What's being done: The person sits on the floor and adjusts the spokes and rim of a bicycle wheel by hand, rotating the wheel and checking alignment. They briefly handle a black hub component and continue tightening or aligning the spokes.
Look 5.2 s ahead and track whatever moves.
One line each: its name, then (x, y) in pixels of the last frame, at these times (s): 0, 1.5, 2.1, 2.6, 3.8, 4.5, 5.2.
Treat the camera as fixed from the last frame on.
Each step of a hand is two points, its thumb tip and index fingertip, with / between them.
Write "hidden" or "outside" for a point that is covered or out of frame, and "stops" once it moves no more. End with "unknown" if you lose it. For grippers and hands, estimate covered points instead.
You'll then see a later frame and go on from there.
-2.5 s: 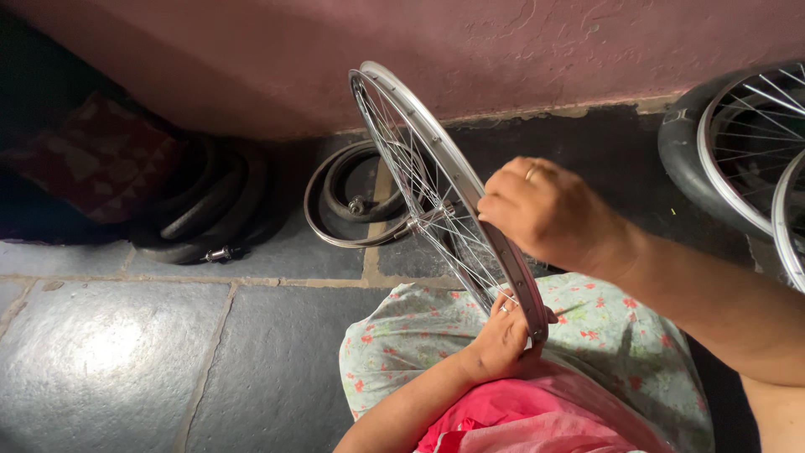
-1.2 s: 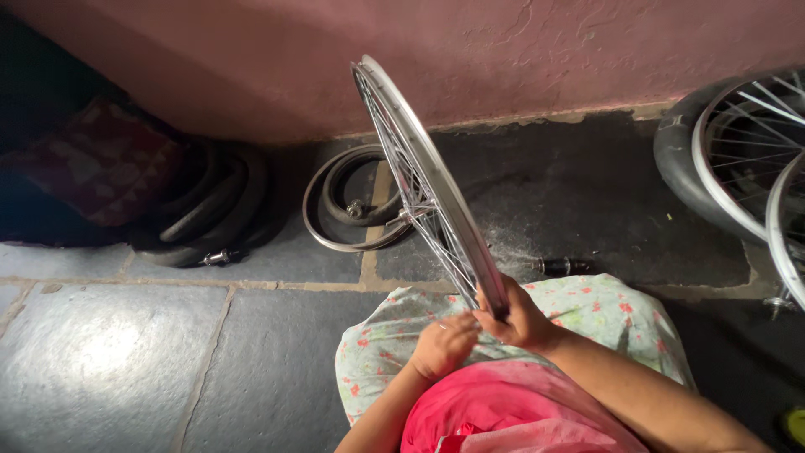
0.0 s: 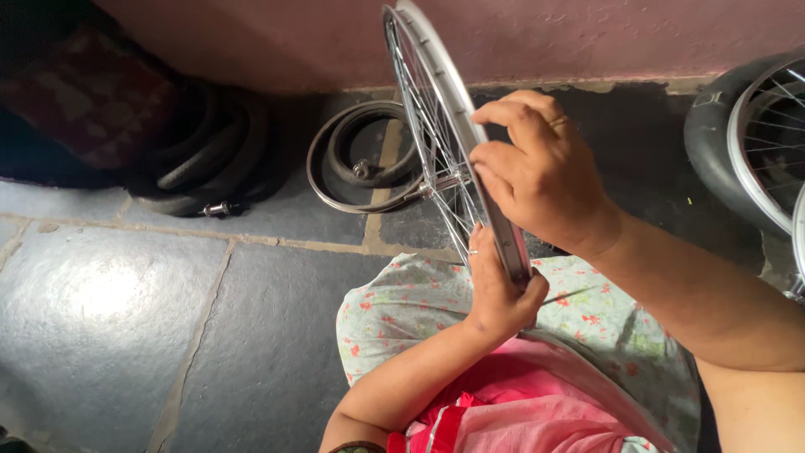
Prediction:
silver spoked bicycle wheel: (450, 170) (417, 169) (444, 173) (435, 170) (490, 178) (486, 171) (485, 167)
left hand: (534, 275)/(504, 223) (386, 286)/(378, 241) (390, 288)/(384, 250) (389, 286)/(378, 241) (516, 307)/(516, 282) (441, 285)/(437, 254) (527, 210)/(500, 143)
right hand: (481, 164)/(481, 158) (528, 160)/(526, 145) (496, 217)/(491, 217) (554, 162)/(552, 162) (503, 235)/(501, 225) (492, 289)/(492, 283) (500, 320)/(499, 318)

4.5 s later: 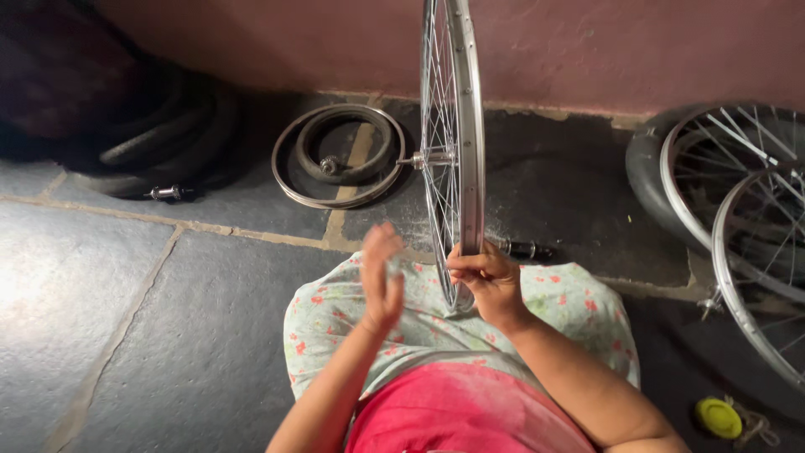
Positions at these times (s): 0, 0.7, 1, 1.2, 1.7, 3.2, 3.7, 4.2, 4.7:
silver spoked bicycle wheel: (453, 155) (452, 151) (452, 160) (457, 158) (453, 163) (436, 153) (421, 159) (439, 159) (452, 161)
left hand: (402, 269)/(400, 236) (490, 192)/(468, 127) (480, 239)/(460, 176) (479, 278)/(467, 221) (468, 313)/(467, 282) (422, 273)/(430, 271) (459, 195)/(412, 120) (473, 245)/(454, 187) (476, 260)/(467, 203)
right hand: (451, 274)/(452, 266) (458, 311)/(457, 307) (509, 290)/(505, 283) (501, 289)/(499, 285) (492, 278)/(492, 274) (440, 311)/(441, 303) (440, 326)/(436, 317) (439, 336)/(439, 327) (478, 322)/(473, 311)

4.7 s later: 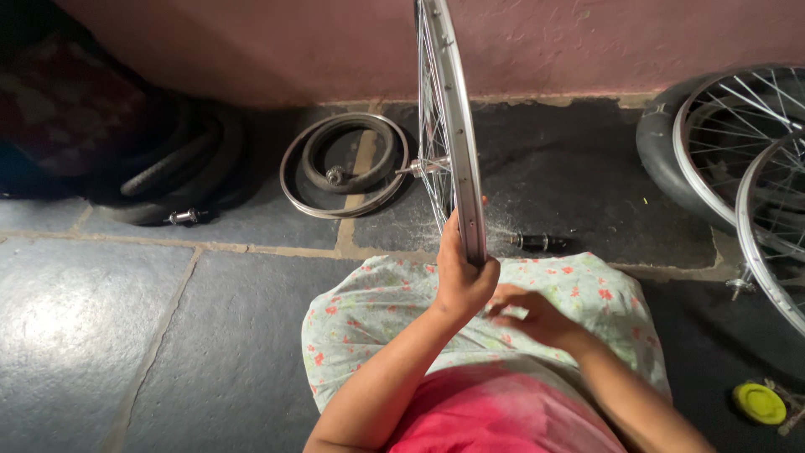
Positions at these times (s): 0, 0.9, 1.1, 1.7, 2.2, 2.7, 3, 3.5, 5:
silver spoked bicycle wheel: (450, 161) (451, 159) (448, 161) (459, 161) (453, 164) (449, 166) (449, 167) (445, 170) (436, 168)
left hand: (484, 258)/(468, 202) (502, 269)/(483, 223) (510, 276)/(483, 232) (495, 200)/(502, 200) (497, 206)/(505, 204) (503, 202)/(508, 196) (503, 199)/(510, 194) (499, 201)/(508, 194) (519, 272)/(505, 201)
right hand: (493, 319)/(488, 309) (482, 189)/(489, 192) (490, 216)/(499, 217) (537, 209)/(540, 205) (528, 208)/(534, 200) (524, 196)/(527, 190) (520, 196)/(521, 189) (515, 197)/(516, 191) (521, 233)/(512, 215)

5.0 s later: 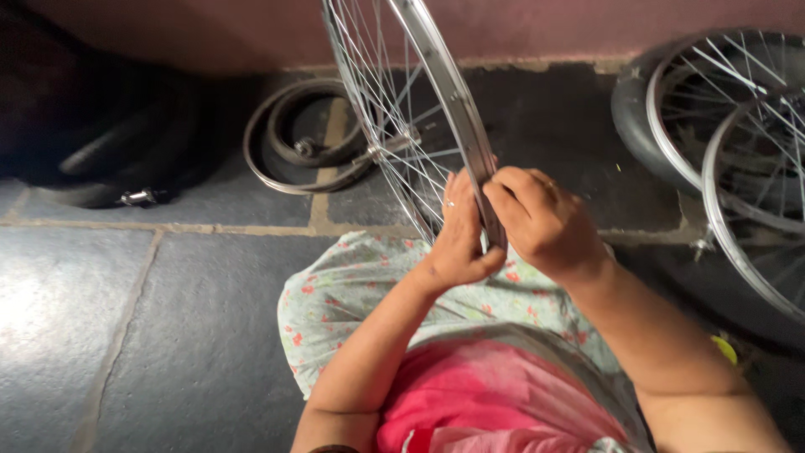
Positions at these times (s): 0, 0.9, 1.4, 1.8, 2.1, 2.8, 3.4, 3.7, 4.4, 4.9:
left hand: (499, 242)/(485, 170) (497, 245)/(479, 172) (497, 246)/(481, 175) (496, 245)/(481, 176) (495, 246)/(480, 177) (495, 249)/(480, 182) (493, 252)/(480, 184) stops
right hand: (502, 203)/(493, 184) (494, 203)/(488, 192) (494, 204)/(488, 194) (495, 210)/(489, 198) (495, 207)/(488, 196) (494, 213)/(488, 202) (488, 212)/(487, 203) (488, 214)/(485, 205) (493, 218)/(486, 207) (482, 216)/(483, 211)

